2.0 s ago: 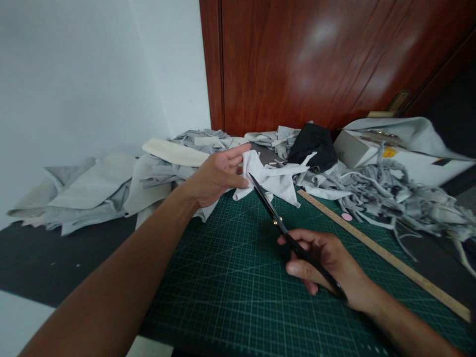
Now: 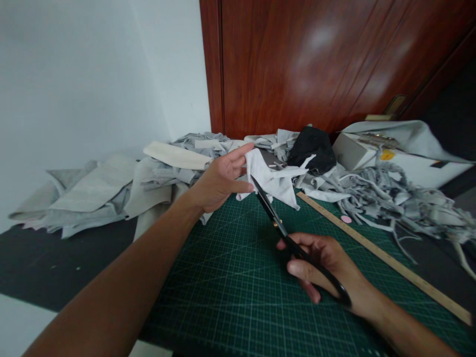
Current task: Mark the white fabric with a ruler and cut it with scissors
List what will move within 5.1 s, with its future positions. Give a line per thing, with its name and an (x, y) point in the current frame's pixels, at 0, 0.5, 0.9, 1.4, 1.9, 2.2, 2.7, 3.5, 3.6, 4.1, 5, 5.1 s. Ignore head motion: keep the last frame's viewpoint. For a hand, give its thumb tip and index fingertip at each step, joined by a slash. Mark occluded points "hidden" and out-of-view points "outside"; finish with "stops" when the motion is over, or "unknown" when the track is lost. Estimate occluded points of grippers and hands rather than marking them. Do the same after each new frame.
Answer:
left hand: (260, 190)/(256, 144) (261, 183)/(257, 143) (259, 180)/(256, 143) (261, 185)/(255, 142) (258, 188)/(254, 144) (257, 187)/(255, 144) (258, 187)/(255, 142) (264, 188)/(253, 137) (264, 189)/(254, 138) (262, 190)/(252, 140) (252, 176)/(247, 143) (252, 178)/(247, 141)

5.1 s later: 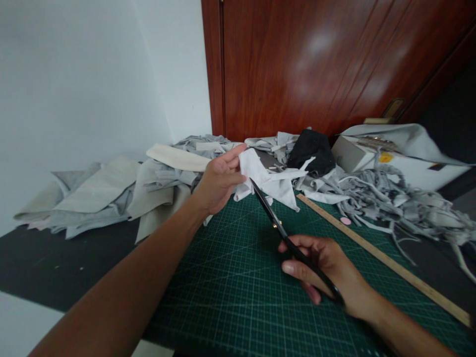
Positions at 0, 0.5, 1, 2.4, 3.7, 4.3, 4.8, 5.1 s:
left hand: (253, 179)/(248, 144) (257, 185)/(248, 142) (261, 190)/(252, 145) (265, 189)/(255, 150) (264, 192)/(255, 146) (264, 193)/(255, 143) (263, 194)/(255, 145) (264, 196)/(259, 147)
right hand: (276, 274)/(277, 256) (279, 270)/(279, 256) (285, 270)/(280, 255) (284, 266)/(280, 254) (281, 269)/(279, 253) (287, 262)/(280, 254) stops

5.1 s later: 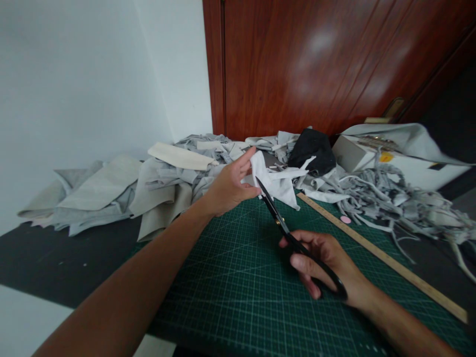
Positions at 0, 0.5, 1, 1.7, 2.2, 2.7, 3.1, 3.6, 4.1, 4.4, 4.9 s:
left hand: (265, 194)/(260, 146) (265, 193)/(259, 145) (266, 193)/(257, 145) (262, 172)/(256, 156) (257, 172)/(254, 158) (261, 186)/(258, 181) (256, 181)/(259, 174) (253, 183)/(255, 165) (259, 186)/(256, 154) (262, 188)/(259, 154) (264, 191)/(261, 154)
right hand: (284, 260)/(283, 253) (282, 261)/(281, 253) (280, 265)/(282, 255) (276, 271)/(279, 255) (276, 266)/(280, 253) (274, 274)/(278, 259) (275, 272)/(279, 258) (275, 267)/(279, 253) (280, 266)/(281, 250) (283, 264)/(283, 252) (289, 260)/(282, 251)

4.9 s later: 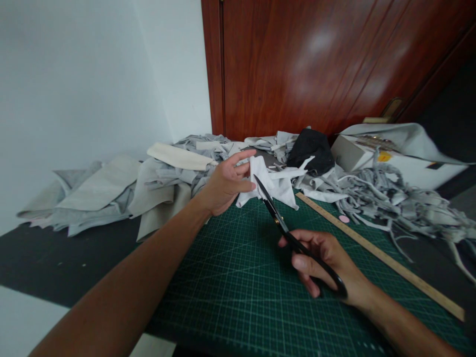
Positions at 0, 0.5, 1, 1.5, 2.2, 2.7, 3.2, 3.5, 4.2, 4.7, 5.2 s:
left hand: (262, 190)/(259, 153) (265, 191)/(262, 153) (266, 189)/(261, 151) (269, 194)/(264, 153) (268, 193)/(263, 153) (267, 193)/(262, 153) (262, 173)/(257, 161) (253, 173)/(251, 162) (252, 180)/(254, 171) (256, 185)/(259, 165) (256, 181)/(262, 163)
right hand: (286, 259)/(280, 250) (290, 255)/(280, 250) (292, 257)/(280, 250) (291, 255)/(281, 250) (281, 254)/(281, 254) (279, 256)/(279, 253) (273, 266)/(276, 254) stops

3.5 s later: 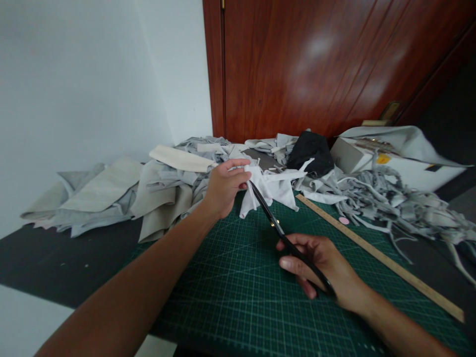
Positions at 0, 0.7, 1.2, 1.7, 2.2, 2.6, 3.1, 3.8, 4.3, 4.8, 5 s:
left hand: (254, 175)/(252, 164) (252, 182)/(254, 173) (256, 187)/(259, 167) (256, 183)/(262, 165) (262, 186)/(264, 162) (264, 189)/(268, 162) (266, 192)/(270, 161) (267, 193)/(267, 157) stops
right hand: (273, 268)/(276, 254) (273, 266)/(277, 253) (274, 263)/(278, 252) (274, 265)/(277, 252) (276, 262)/(278, 251) (282, 259)/(278, 252) (290, 258)/(279, 251) (294, 255)/(281, 251) (290, 254)/(279, 251) (281, 256)/(278, 255) (279, 256)/(279, 255)

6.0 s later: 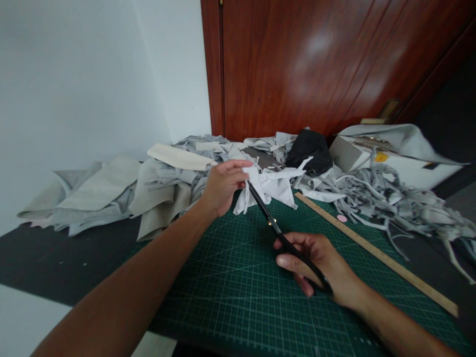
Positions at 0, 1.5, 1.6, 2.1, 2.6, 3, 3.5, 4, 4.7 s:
black tailor's scissors: (280, 234) (281, 233) (281, 232) (283, 231) (284, 228) (293, 211) (289, 213) (296, 213) (293, 218)
white fabric piece: (266, 184) (265, 183) (266, 183) (266, 183) (266, 183) (270, 177) (274, 177) stops
left hand: (254, 176)/(254, 167) (254, 173)/(253, 160) (253, 173)/(253, 160) (255, 179)/(253, 156) (257, 182)/(257, 154) (267, 170)/(269, 144) (272, 178)/(268, 149) (270, 181)/(271, 148) (267, 177)/(270, 144)
right hand: (270, 265)/(274, 253) (276, 255)/(276, 251) (277, 254)/(276, 251) (277, 255)/(276, 248) (279, 257)/(277, 243) (288, 233)/(286, 224) (289, 228)/(283, 230) (306, 233)/(290, 233) (299, 241)/(286, 237)

